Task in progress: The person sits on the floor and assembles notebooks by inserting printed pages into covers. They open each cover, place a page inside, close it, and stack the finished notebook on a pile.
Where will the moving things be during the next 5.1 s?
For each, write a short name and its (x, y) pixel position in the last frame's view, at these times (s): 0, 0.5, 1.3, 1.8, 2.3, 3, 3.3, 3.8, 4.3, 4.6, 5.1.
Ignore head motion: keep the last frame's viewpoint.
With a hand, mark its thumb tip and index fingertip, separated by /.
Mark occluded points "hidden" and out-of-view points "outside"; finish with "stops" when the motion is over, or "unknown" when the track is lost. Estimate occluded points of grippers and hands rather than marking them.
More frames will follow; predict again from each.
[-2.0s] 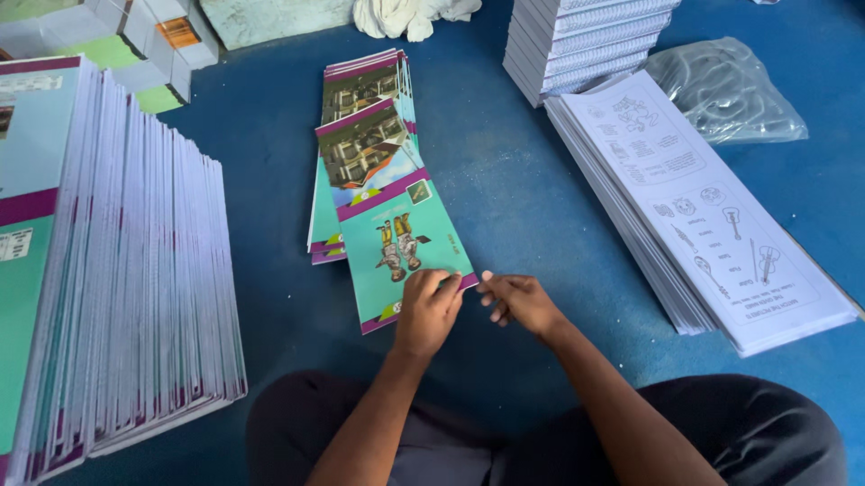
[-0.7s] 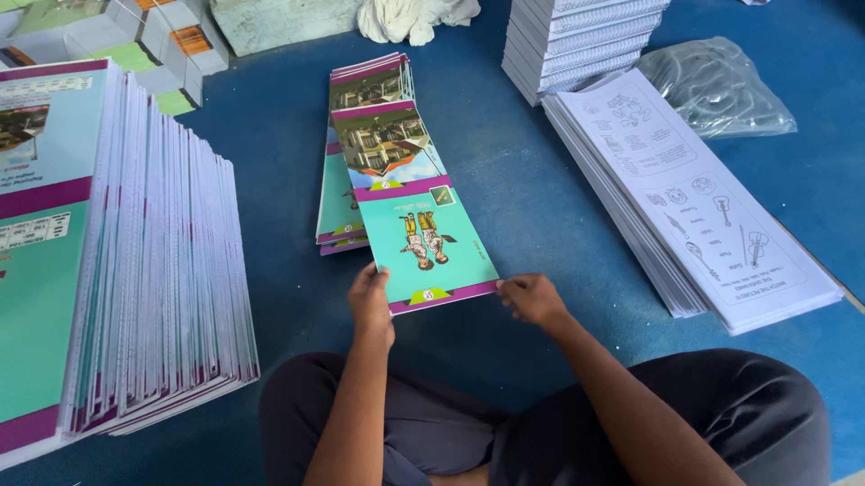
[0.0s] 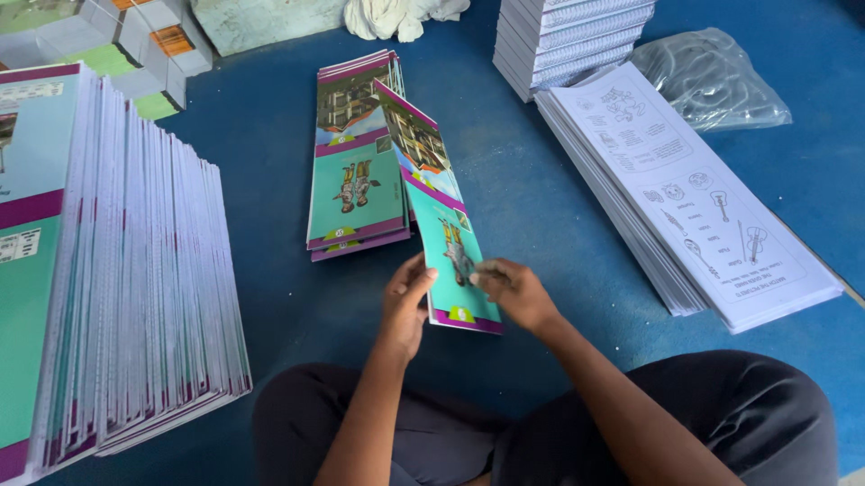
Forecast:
teal and purple notebook cover: (435, 200) (467, 207) (479, 212) stops
white printed pages: (679, 181) (679, 181) (679, 181) (679, 181) (679, 181) (679, 181) (672, 177) (663, 179) (646, 187) (641, 188) (633, 190)
left hand: (433, 269)/(434, 251) (466, 253)/(474, 239) (403, 281)/(412, 267) (397, 280)/(403, 259) (399, 278)/(403, 258) (399, 277)/(401, 258) (402, 275)/(405, 256) (409, 271)/(411, 252) stops
right hand: (473, 278)/(474, 268) (468, 274)/(485, 243) (590, 245)/(596, 219) (562, 271)/(562, 229) (547, 280)/(553, 245) (645, 241)/(660, 219) (662, 253)/(669, 237) (630, 240)/(637, 229) (655, 228)/(726, 235) (644, 241)/(722, 244) (644, 235)/(714, 242)

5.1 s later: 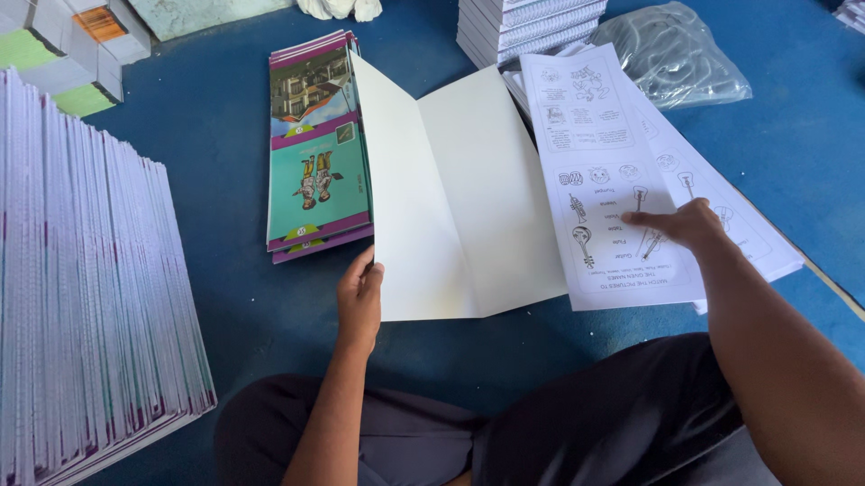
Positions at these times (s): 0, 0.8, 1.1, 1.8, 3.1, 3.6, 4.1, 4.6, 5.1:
teal and purple notebook cover: (449, 203) (445, 204) (443, 205) (425, 221) (413, 233) (478, 195) (480, 203) (480, 200) (476, 196)
white printed pages: (603, 170) (593, 170) (585, 168) (516, 178) (479, 199) hidden hidden hidden hidden
left hand: (381, 265)/(383, 245) (372, 265)/(376, 245) (367, 263)/(370, 240) (356, 271)/(361, 246) (372, 258)/(404, 248) (449, 319)/(465, 294) (456, 327)/(465, 305) (447, 290)/(449, 287) (440, 286)/(449, 277)
right hand: (615, 216)/(683, 219) (621, 210)/(642, 209) (618, 189)/(614, 200) (553, 203)/(546, 182) (510, 219)/(506, 204) (510, 217)/(516, 206) (525, 211)/(531, 243) (514, 244)/(527, 234) (512, 208)/(512, 227)

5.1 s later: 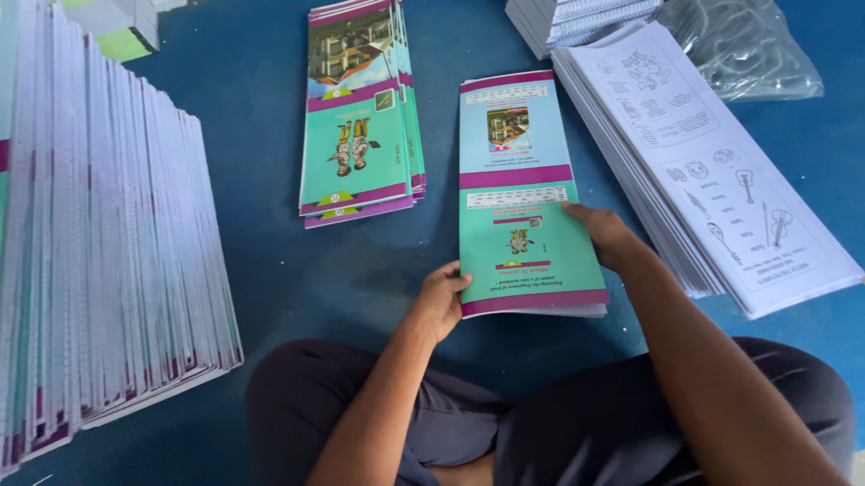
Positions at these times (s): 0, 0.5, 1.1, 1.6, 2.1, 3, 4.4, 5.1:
teal and purple notebook cover: (519, 181) (523, 167) (537, 160) (546, 160) (552, 120) (536, 120) (530, 122) (440, 39)
left hand: (471, 268)/(481, 260) (481, 279)/(491, 276) (472, 273)/(478, 271) (469, 275)/(477, 272) (467, 270)/(471, 263) (474, 159)/(471, 142) (476, 219)/(473, 200) (367, 169)/(370, 142)
right hand: (557, 196)/(552, 215) (545, 174)/(550, 169) (565, 174)/(568, 147) (568, 169)/(574, 148) (599, 158)/(594, 140) (588, 164)/(586, 138) (569, 208)/(573, 193) (508, 196)/(504, 167)

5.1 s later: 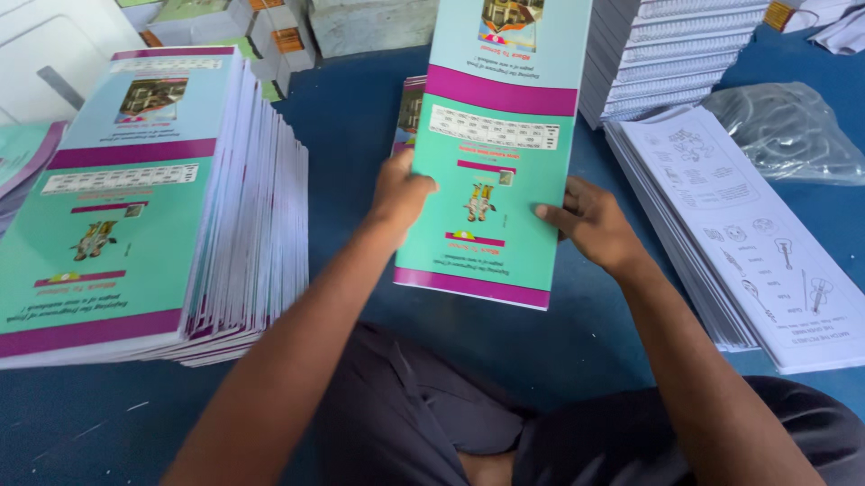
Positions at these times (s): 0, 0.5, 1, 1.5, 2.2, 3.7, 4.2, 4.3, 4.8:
teal and purple notebook cover: (500, 97) (381, 76) (223, 81) (141, 134) (150, 162) (141, 162) stops
left hand: (435, 182)/(440, 164) (300, 149)/(305, 137) (116, 148)/(105, 139) (13, 208)/(12, 199) (40, 227)/(35, 228) (49, 208)/(25, 165) (263, 131)/(255, 109) (304, 135)/(300, 117) (444, 234)/(440, 222)
right hand: (539, 209)/(539, 190) (414, 179)/(411, 162) (245, 208)/(247, 162) (145, 254)/(166, 204) (156, 270)/(183, 221) (203, 243)/(252, 213) (377, 245)/(392, 230) (412, 250)/(429, 234) (520, 283)/(530, 271)

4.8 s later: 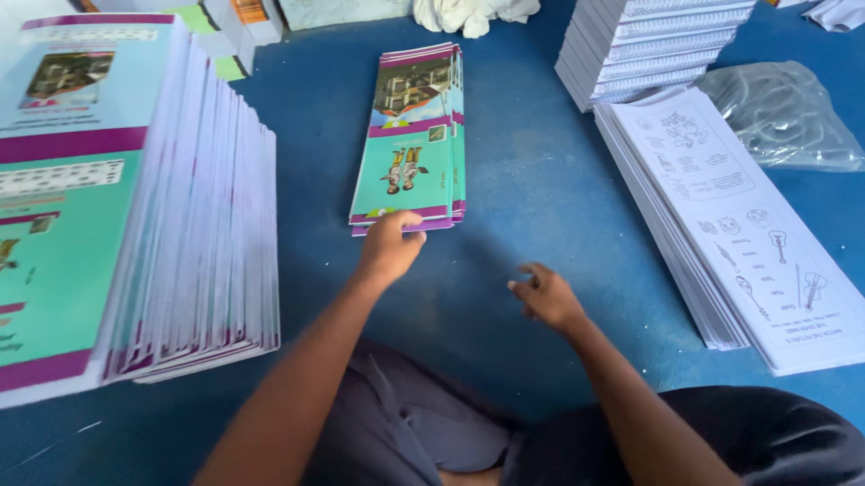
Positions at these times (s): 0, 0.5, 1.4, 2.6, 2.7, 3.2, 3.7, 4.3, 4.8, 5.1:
teal and purple notebook cover: (408, 128) (409, 126) (418, 161) (447, 184) (447, 184) (459, 181) (467, 182) (528, 198) (505, 206) (506, 210)
left hand: (424, 231)/(420, 217) (427, 240)/(416, 207) (478, 250)/(478, 235) (428, 258)/(431, 257) (427, 258)/(430, 259) (428, 256)/(432, 259) (458, 241)/(461, 245) (505, 232)/(505, 251) (446, 241)/(445, 249) (419, 256)/(420, 275)
right hand: (507, 282)/(518, 267) (510, 296)/(522, 271) (510, 263)/(505, 276) (527, 271)/(518, 286) (525, 273)/(517, 287) (525, 286)/(525, 304) (510, 294)/(515, 271) (610, 232)/(571, 252) (610, 272)/(629, 242) (608, 283)/(618, 258)

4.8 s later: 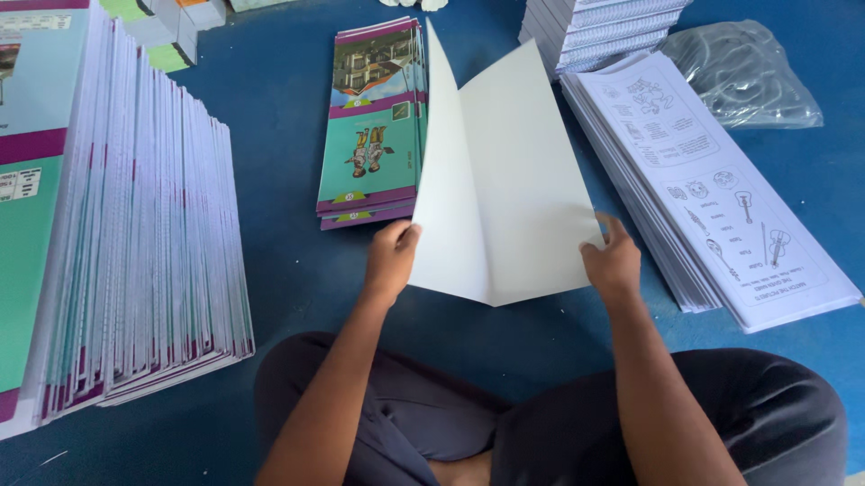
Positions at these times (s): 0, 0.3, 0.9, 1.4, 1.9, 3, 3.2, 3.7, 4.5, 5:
white printed pages: (700, 175) (700, 175) (700, 175) (700, 175) (693, 175) (671, 186) (660, 187) (660, 188) (648, 189) (611, 176)
left hand: (418, 227)/(418, 235) (392, 243)/(395, 263) (394, 234)/(403, 243) (397, 233)/(404, 246) stops
right hand: (583, 245)/(600, 214) (581, 256)/(590, 230) (590, 236)/(602, 226) (660, 239)/(680, 221) (676, 235)/(683, 226) (670, 229)/(743, 240) (665, 237)/(722, 254) (666, 236)/(710, 257) (686, 222)/(684, 222) (647, 208)/(640, 193)

